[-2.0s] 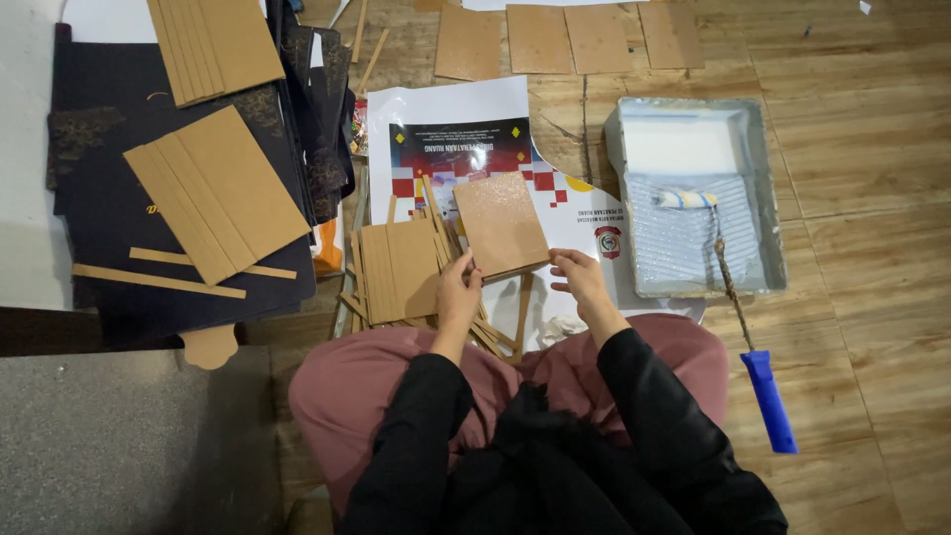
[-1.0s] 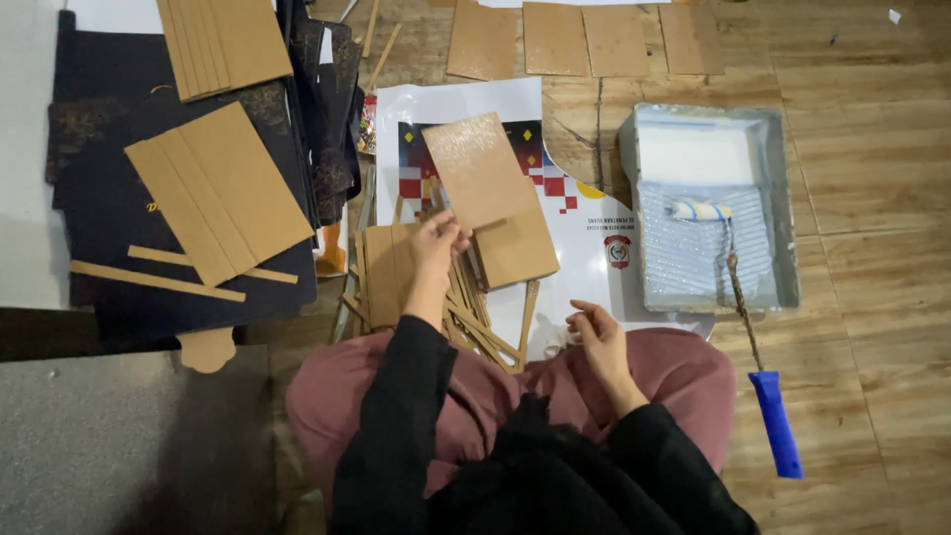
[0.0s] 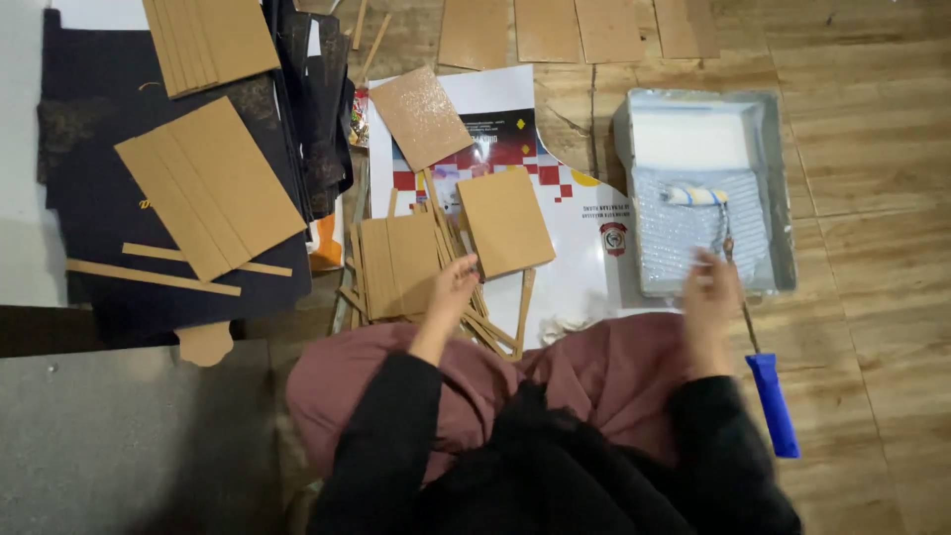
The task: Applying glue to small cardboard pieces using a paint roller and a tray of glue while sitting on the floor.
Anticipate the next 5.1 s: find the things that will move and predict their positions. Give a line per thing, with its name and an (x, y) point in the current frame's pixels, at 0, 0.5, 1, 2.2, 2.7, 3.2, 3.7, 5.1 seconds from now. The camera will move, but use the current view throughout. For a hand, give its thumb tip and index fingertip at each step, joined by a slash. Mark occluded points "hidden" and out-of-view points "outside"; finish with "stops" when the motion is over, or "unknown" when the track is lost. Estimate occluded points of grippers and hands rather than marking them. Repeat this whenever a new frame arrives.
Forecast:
paint roller with blue handle: (741, 305) (746, 314) (748, 273) (670, 321) (579, 306) (582, 318) (565, 258) (609, 351)
left hand: (473, 276)/(472, 253) (484, 289)/(481, 264) (483, 282)/(479, 263) (490, 279)/(485, 278) (486, 281)/(483, 280) (484, 279)/(483, 281) stops
right hand: (685, 277)/(689, 259) (739, 328)/(762, 312) (747, 289)/(750, 261) (669, 346)/(658, 301) (603, 351)/(577, 300) (606, 368)/(586, 316) (581, 294)/(563, 251) (647, 423)/(621, 358)

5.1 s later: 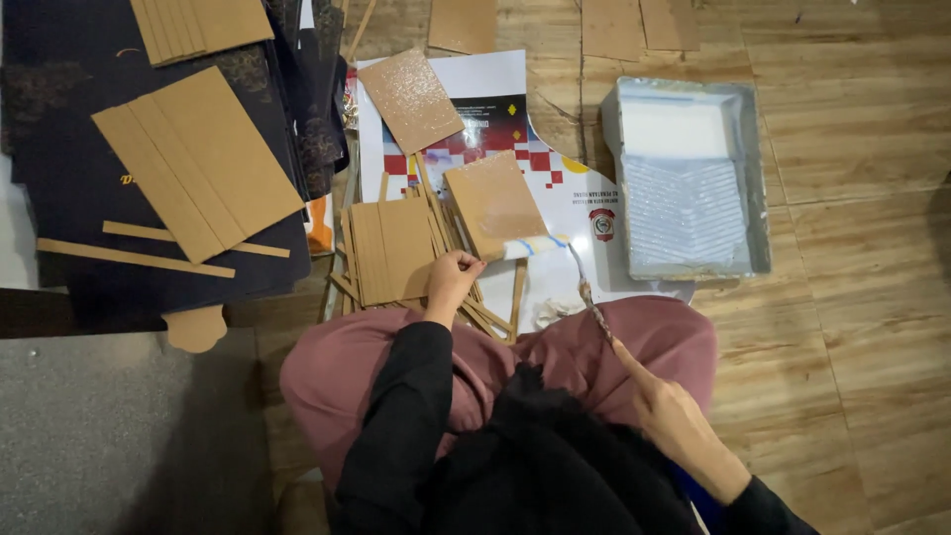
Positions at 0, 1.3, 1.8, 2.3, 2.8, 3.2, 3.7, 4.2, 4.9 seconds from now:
paint roller with blue handle: (606, 330) (538, 252) (570, 299) (573, 308) (566, 303) (563, 302) (596, 311) (581, 273) (731, 275)
left hand: (482, 262)/(478, 271) (478, 263)/(475, 264) (479, 264)/(476, 265) (423, 244)/(428, 238) (406, 242)/(414, 238) (406, 242)/(416, 237) (449, 243)/(456, 235) (474, 256)/(470, 242) (473, 250)/(468, 229)
right hand: (643, 397)/(617, 337) (562, 297)/(539, 251) (595, 355)/(570, 303) (599, 369)/(577, 314) (592, 361)/(572, 312) (594, 360)/(571, 312) (629, 364)/(607, 322) (606, 314)/(583, 268) (744, 291)/(746, 260)

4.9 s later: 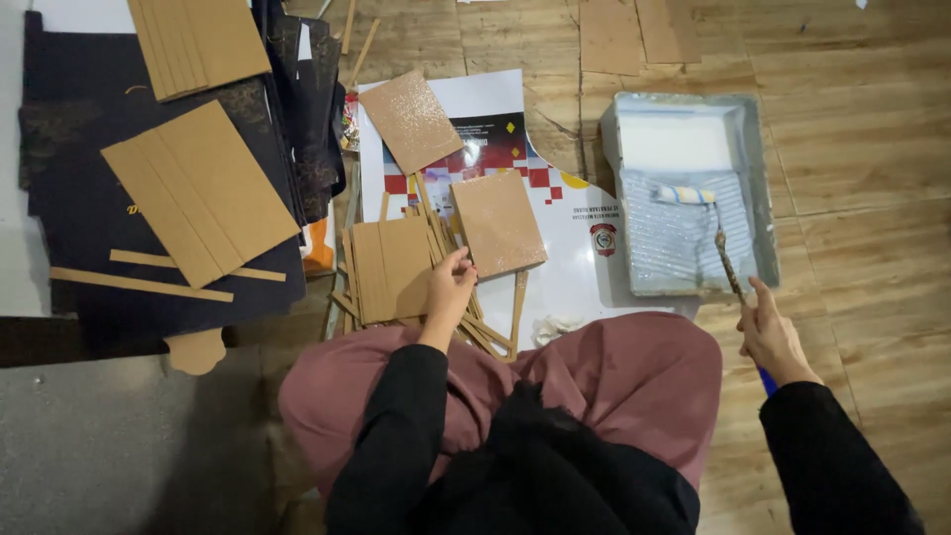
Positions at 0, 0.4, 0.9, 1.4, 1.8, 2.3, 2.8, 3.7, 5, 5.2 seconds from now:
small brown cardboard rectangle: (410, 122) (410, 122) (410, 122) (410, 122) (410, 122) (410, 122) (412, 127) (446, 13) (440, 43) (440, 43)
small brown cardboard rectangle: (499, 223) (497, 219) (498, 220) (503, 214) (529, 121) (533, 39) stops
left hand: (470, 268)/(466, 248) (473, 263)/(466, 243) (472, 256)/(468, 241) (470, 240)/(470, 227) (455, 224)/(450, 210) (451, 221)/(446, 208) (404, 166)/(384, 166) (415, 108)/(392, 103) (454, 310)/(441, 316) (450, 314)/(444, 315)
right hand: (748, 310)/(751, 277) (592, 259)/(585, 245) (551, 249)/(545, 242) (552, 245)/(550, 237) (570, 150)/(569, 147) (576, 82)/(576, 79) (470, 153)/(463, 148) (510, 52)/(514, 45) (730, 328)/(739, 312) (752, 324)/(755, 290)

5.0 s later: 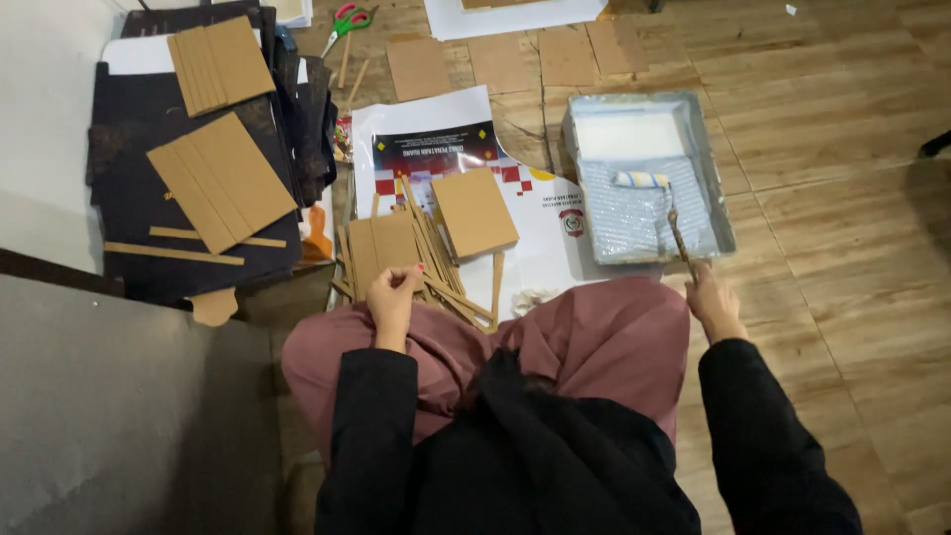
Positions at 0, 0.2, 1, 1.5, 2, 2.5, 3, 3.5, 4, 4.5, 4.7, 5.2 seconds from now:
paint roller with blue handle: (688, 265) (699, 256) (704, 268) (590, 267) (516, 234) (548, 283) (546, 268) (519, 253) (535, 279) (508, 239) (530, 279) (502, 240)
left hand: (427, 270)/(417, 278) (422, 272)/(419, 275) (423, 257)/(425, 258) (454, 251)/(449, 253) (453, 250)/(450, 253) (451, 246)/(445, 247) (452, 246)/(445, 244) (455, 255)/(448, 251) (453, 252)/(448, 251) (425, 247)/(423, 248) (395, 228)/(394, 228) (370, 232)/(368, 228)
right hand: (687, 283)/(695, 269) (703, 274)/(703, 246) (719, 288)/(706, 264) (599, 291)/(585, 255) (534, 266)/(511, 229) (570, 317)/(552, 277) (564, 300)/(543, 264) (538, 288)/(515, 248) (551, 318)/(532, 273) (528, 277)/(506, 239) (555, 318)/(528, 277) (524, 278)/(502, 242)

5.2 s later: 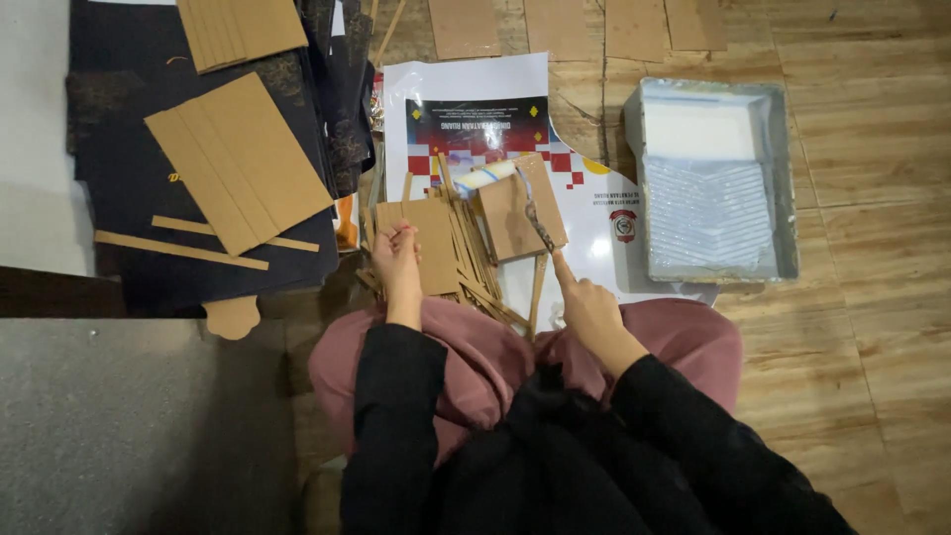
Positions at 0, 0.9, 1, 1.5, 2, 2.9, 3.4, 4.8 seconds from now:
paint roller with blue handle: (554, 251) (575, 267) (564, 250) (597, 288) (613, 307) (605, 274) (622, 326) (746, 301)
left hand: (409, 233)/(406, 227) (408, 230)/(405, 224) (409, 229)/(405, 224) (410, 230)/(407, 224) (411, 231)/(408, 225) (413, 233)/(409, 228) (417, 234)/(414, 228) (447, 243)/(444, 248)
right hand: (578, 301)/(559, 258) (594, 316)/(577, 269) (584, 293)/(565, 249) (618, 336)/(597, 289) (637, 347)/(617, 308) (629, 317)/(609, 277) (648, 371)/(630, 328) (598, 291)/(602, 266)

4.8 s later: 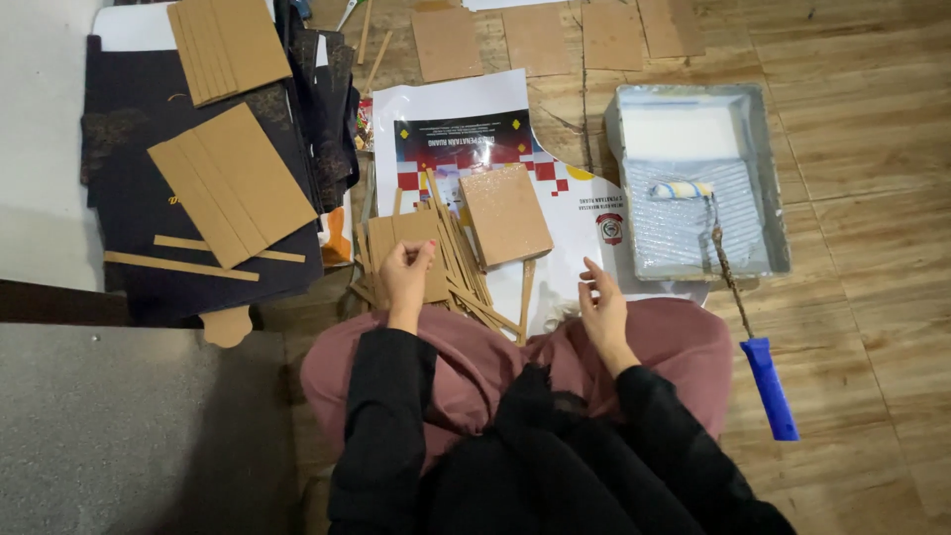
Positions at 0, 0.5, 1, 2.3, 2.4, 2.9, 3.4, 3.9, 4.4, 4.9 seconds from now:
paint roller with blue handle: (734, 294) (734, 294) (734, 294) (591, 268) (576, 256) (590, 301) (565, 245) (590, 299) stops
left hand: (431, 245)/(429, 251) (487, 272)/(479, 255) (479, 268)/(475, 252) (486, 271)/(483, 259) (486, 268)/(480, 259) (488, 265)/(483, 265) (487, 263)/(474, 244) stops
right hand: (583, 287)/(585, 262) (564, 255)/(558, 240) (665, 244)/(669, 226) (623, 299)/(598, 270) (606, 288)/(582, 260) (616, 343)/(600, 310) (583, 276)/(567, 246) (618, 349)/(595, 301) (612, 345)/(597, 303) (616, 354)/(601, 305)

